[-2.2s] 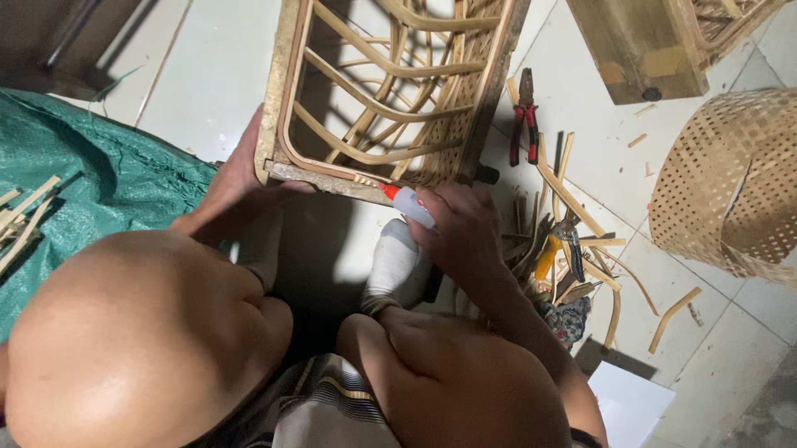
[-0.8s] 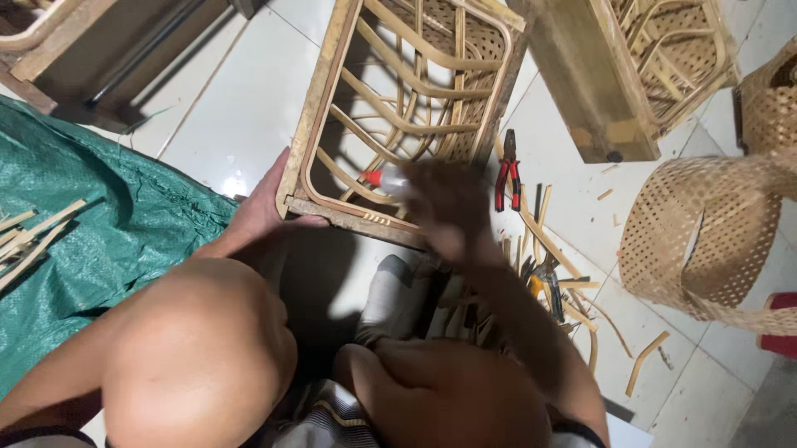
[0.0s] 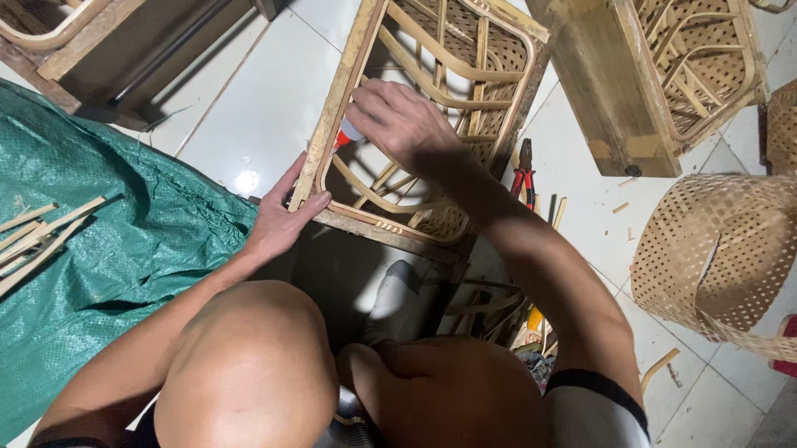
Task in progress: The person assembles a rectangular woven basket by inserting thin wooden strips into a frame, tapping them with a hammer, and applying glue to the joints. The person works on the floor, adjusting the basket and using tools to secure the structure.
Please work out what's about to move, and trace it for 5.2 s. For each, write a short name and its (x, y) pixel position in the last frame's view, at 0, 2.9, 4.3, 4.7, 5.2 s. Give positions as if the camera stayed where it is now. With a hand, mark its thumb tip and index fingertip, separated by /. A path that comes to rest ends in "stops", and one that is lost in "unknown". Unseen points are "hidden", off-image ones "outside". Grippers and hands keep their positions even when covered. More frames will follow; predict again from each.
small glue bottle with red cap: (349, 131) outside outside outside (537, 19)
rectangular woven basket in wooden frame: (421, 118) (422, 90) (425, 101) stops
right hand: (366, 122)/(351, 106) outside outside (520, 26)/outside (551, 38)/(559, 8)

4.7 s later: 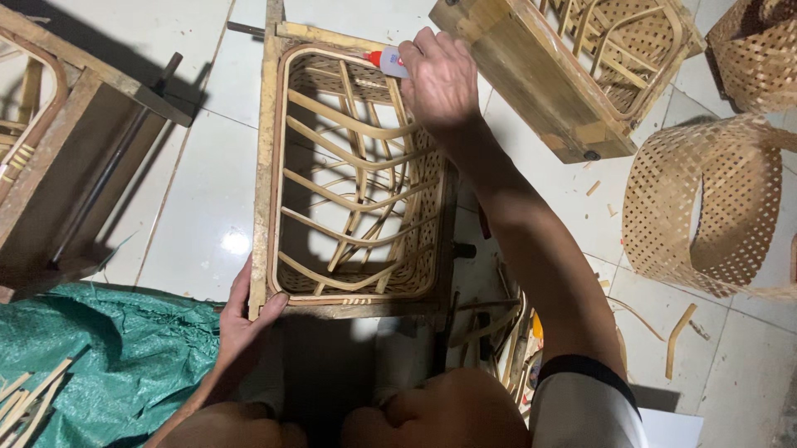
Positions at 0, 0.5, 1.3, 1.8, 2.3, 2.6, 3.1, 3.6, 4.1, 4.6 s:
small glue bottle with red cap: (391, 61) (427, 67) (457, 65) (470, 73) (456, 167) (455, 161) (450, 197) (446, 229) (441, 262) (436, 285)
rectangular woven basket in wooden frame: (356, 172) (353, 169) (351, 170) (348, 173) (335, 167) (333, 168) (333, 168) (334, 165) (331, 181) (332, 191)
left hand: (284, 298)/(256, 255) (280, 297)/(251, 255) (276, 296)/(249, 255) (275, 299)/(248, 259) (268, 295)/(242, 259) (266, 294)/(244, 258) (266, 294)/(243, 257) (263, 291)/(242, 254) (262, 297)/(245, 260) (261, 300)/(245, 263)
right hand: (413, 80)/(406, 48) (448, 78)/(443, 52) (473, 79)/(472, 48) (491, 81)/(488, 65) (475, 169)/(452, 166) (467, 160)/(448, 171) (460, 196)/(443, 208) (455, 228)/(442, 237) (449, 263)/(435, 272) (443, 285)/(431, 294)

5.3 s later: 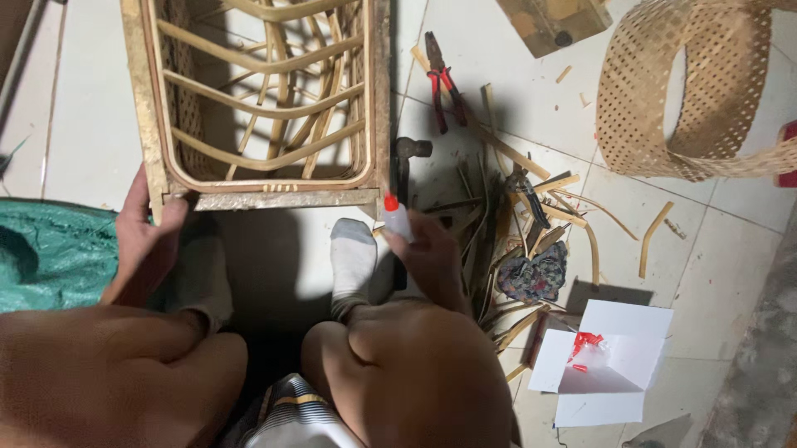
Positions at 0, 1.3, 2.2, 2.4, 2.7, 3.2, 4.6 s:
small glue bottle with red cap: (396, 219) (380, 193) (351, 186) (342, 180) (319, 177) (303, 178) (202, 44)
rectangular woven basket in wooden frame: (264, 81) (280, 86) (286, 72) (276, 63) (268, 55) (283, 52) (287, 48)
left hand: (184, 199)/(161, 152) (218, 212)/(167, 141) (225, 196)/(197, 146) (222, 197)/(197, 148) (221, 196)/(186, 142) (232, 201)/(185, 144) (213, 166)/(190, 139)
right hand: (391, 233)/(400, 215) (389, 211)/(389, 180) (363, 203)/(355, 172) (356, 201)/(345, 166) (337, 196)/(324, 169) (318, 190)/(310, 162) (215, 13)/outside

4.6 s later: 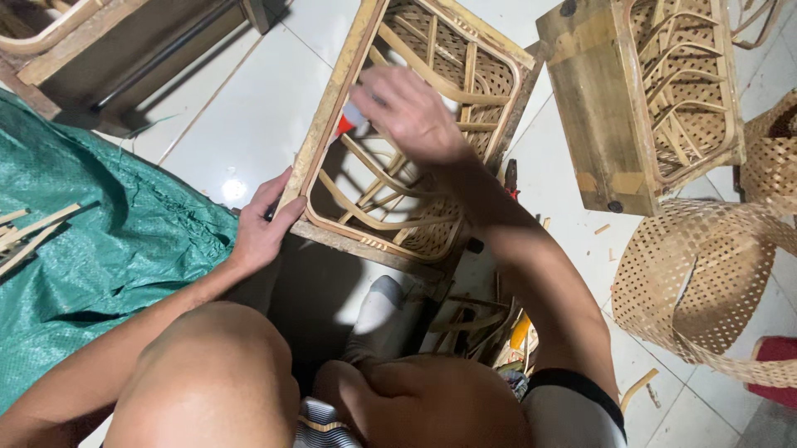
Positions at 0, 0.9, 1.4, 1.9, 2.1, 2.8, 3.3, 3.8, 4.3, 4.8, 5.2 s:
small glue bottle with red cap: (352, 117) (390, 21) (404, 4) outside outside outside outside (521, 24) (552, 43) (574, 79) (578, 122)
rectangular woven basket in wooden frame: (408, 137) (410, 132) (414, 128) (413, 124) (409, 125) (407, 128) (405, 127) (402, 125) (406, 123) (400, 133) (391, 121)
left hand: (300, 203)/(290, 171) (300, 200)/(288, 166) (303, 203)/(292, 167) (296, 205)/(290, 167) (296, 207)/(291, 168) (292, 207)/(290, 169) (290, 208)/(287, 170) (281, 206)/(282, 172) (282, 203)/(282, 175) (282, 203)/(279, 175) (273, 198)/(274, 177)
right hand: (374, 99)/(357, 83) (410, 21)/outside outside unknown

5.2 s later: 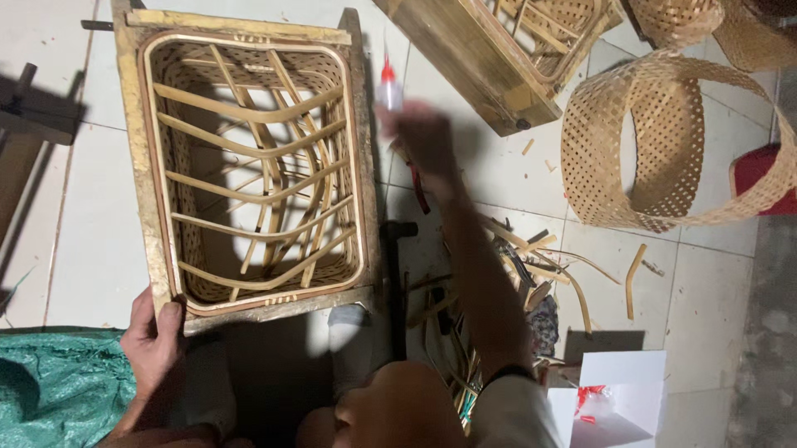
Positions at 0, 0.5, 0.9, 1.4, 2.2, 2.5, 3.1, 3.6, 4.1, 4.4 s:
small glue bottle with red cap: (389, 95) (367, 163) (368, 178) (371, 208) (509, 182) stops
rectangular woven basket in wooden frame: (253, 171) (252, 169) (250, 169) (250, 165) (278, 156) (278, 156) (295, 159) (270, 159) (207, 138) (218, 147)
wooden frame with basket and metal rod: (19, 180) (19, 180) (19, 180) (19, 180) (19, 180) outside outside outside outside hidden
left hand: (173, 306)/(166, 286) (167, 301)/(162, 282) (166, 304)/(161, 285) (159, 298)/(155, 281) outside outside outside (132, 172)/(100, 126) (188, 295)/(153, 250) (231, 288)/(230, 288)
right hand: (391, 117)/(389, 104) (378, 167)/(366, 177) (378, 188)/(367, 197) (382, 224)/(373, 223) (502, 183)/(531, 179) (403, 250)/(416, 232) (384, 302)/(387, 289) (363, 302)/(370, 283) (289, 300)/(307, 273) (370, 279)/(375, 254)

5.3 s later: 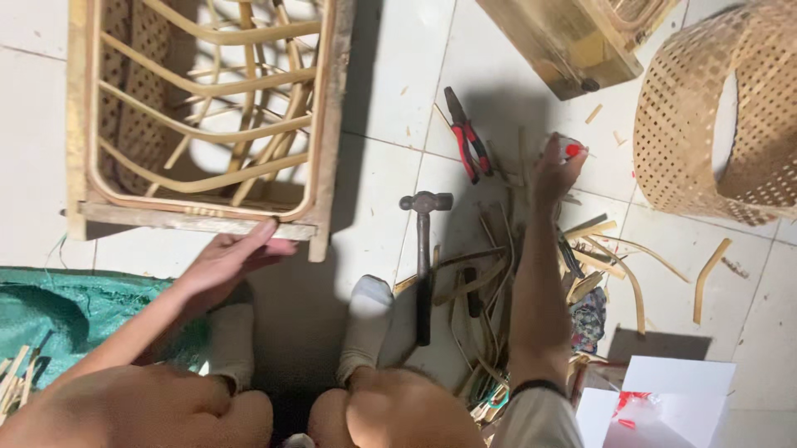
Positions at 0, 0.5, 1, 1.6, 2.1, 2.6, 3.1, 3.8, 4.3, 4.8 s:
small glue bottle with red cap: (565, 148) (322, 175) (322, 161) (320, 134) (326, 207) (319, 216) (328, 257) (330, 213) (423, 184) (581, 158)
rectangular woven basket in wooden frame: (208, 100) (191, 103) (191, 104) (188, 96) (187, 98) (177, 105) (193, 94) stops
left hand: (266, 224)/(286, 248) (275, 217)/(297, 231) (275, 215)/(295, 225) (273, 216)/(295, 229) (272, 213)/(294, 227) (270, 214)/(291, 223) (264, 228)/(287, 234) (144, 435)/(176, 386) (179, 291)/(203, 299) (134, 250)/(88, 234)
right hand: (548, 138)/(564, 136) (321, 181)/(320, 188) (329, 158)/(324, 177) (324, 131)/(319, 154) (329, 202)/(321, 210) (324, 213)/(318, 226) (324, 263)/(326, 253) (345, 231)/(333, 200) (417, 199)/(439, 174) (564, 148)/(583, 152)

